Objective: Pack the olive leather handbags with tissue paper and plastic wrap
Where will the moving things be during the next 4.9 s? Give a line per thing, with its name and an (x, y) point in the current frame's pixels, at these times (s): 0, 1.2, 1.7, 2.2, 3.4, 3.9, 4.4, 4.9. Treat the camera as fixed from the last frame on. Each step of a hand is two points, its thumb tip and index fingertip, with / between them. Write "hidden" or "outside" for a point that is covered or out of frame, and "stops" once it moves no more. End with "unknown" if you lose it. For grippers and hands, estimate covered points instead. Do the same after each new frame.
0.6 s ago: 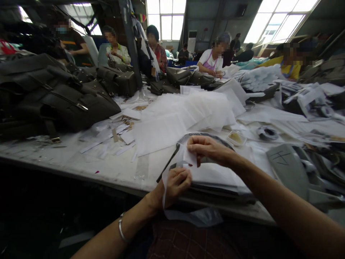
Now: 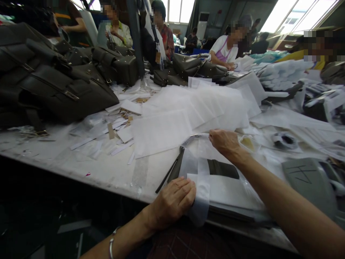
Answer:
olive handbag wrapped in tissue: (221, 186) (228, 182) (229, 172) (209, 140) (232, 180) stops
translucent plastic wrap strip: (201, 194) (195, 187) (181, 185) (167, 170) (211, 187) (211, 191) (201, 186) (202, 179)
left hand: (189, 198)/(198, 191) (176, 186)/(192, 174) (168, 181)/(177, 164) (163, 172)/(160, 154) (192, 185)/(205, 180) (194, 187)/(204, 182) (192, 189)/(197, 174) (195, 194)/(206, 187)
right hand: (210, 135)/(212, 139) (266, 245)/(273, 257) unknown

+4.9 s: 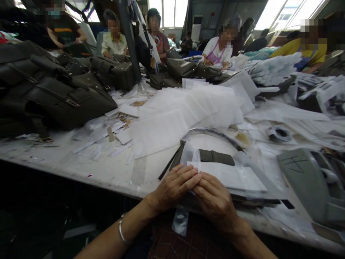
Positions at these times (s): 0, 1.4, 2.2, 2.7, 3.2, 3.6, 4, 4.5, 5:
translucent plastic wrap strip: (195, 173) (203, 202) (202, 192) (200, 209) (201, 209) (201, 191) (198, 180) (196, 178) (196, 171)
left hand: (189, 187)/(199, 180) (188, 182)/(199, 175) (191, 180)/(198, 170) (198, 186)/(200, 174) (195, 184)/(202, 177) (195, 184)/(199, 186) (195, 185)/(198, 179) (195, 184)/(197, 176) (198, 195)/(203, 185)
right hand: (196, 188)/(188, 186) (209, 197)/(201, 202) (209, 192)/(199, 194) (210, 204)/(198, 209) (207, 206)/(198, 210) (213, 195)/(198, 193) (206, 179)/(201, 180) (201, 172)/(198, 175) (197, 170)/(199, 174)

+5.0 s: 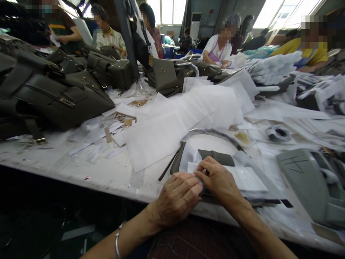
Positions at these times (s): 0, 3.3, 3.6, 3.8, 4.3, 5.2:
narrow cardboard strip: hidden (293, 216) (282, 195) (274, 180) (193, 146) (183, 154)
left hand: (200, 198)/(204, 188) (201, 189)/(207, 181) (202, 190)/(206, 181) (201, 188)/(206, 180) (201, 190)/(203, 184) (199, 189)/(201, 186)
right hand: (197, 171)/(199, 176) (329, 228)/(331, 235) unknown

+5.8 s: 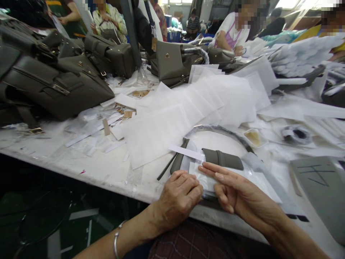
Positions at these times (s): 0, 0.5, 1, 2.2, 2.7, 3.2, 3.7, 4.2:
narrow cardboard strip: (187, 153) (192, 171) (184, 167) (187, 168) (187, 167) (187, 168) (186, 168) (182, 168)
right hand: (216, 173)/(206, 167) (211, 184)/(217, 194) (227, 195)/(221, 180) (309, 254)/outside outside (330, 255)/outside (332, 249)/outside (298, 222)/(302, 213)

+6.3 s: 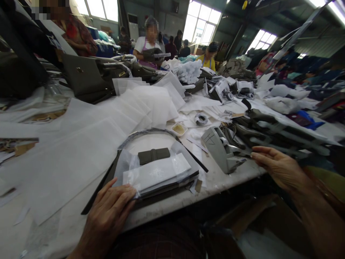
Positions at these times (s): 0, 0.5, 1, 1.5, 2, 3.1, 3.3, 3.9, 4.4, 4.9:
piece of clear tape: (245, 153) (211, 160) (171, 169) (122, 180) (120, 181) (127, 174) (125, 174) (126, 175) hidden hidden
left hand: (132, 197)/(136, 193) (130, 199)/(134, 197) stops

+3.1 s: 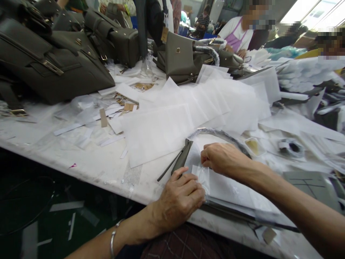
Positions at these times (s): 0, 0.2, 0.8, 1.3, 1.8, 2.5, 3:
left hand: (204, 197)/(203, 195) (204, 197)/(203, 197) (203, 196)/(201, 196) (202, 194)/(202, 196) (202, 195)/(204, 196) (200, 192)/(204, 187) (204, 182)/(201, 182)
right hand: (207, 162)/(206, 165) (205, 158)/(205, 164) (219, 147)/(219, 150) (203, 179)/(197, 163) (204, 174)/(201, 157) (205, 183)/(198, 161) (218, 153)/(215, 144)

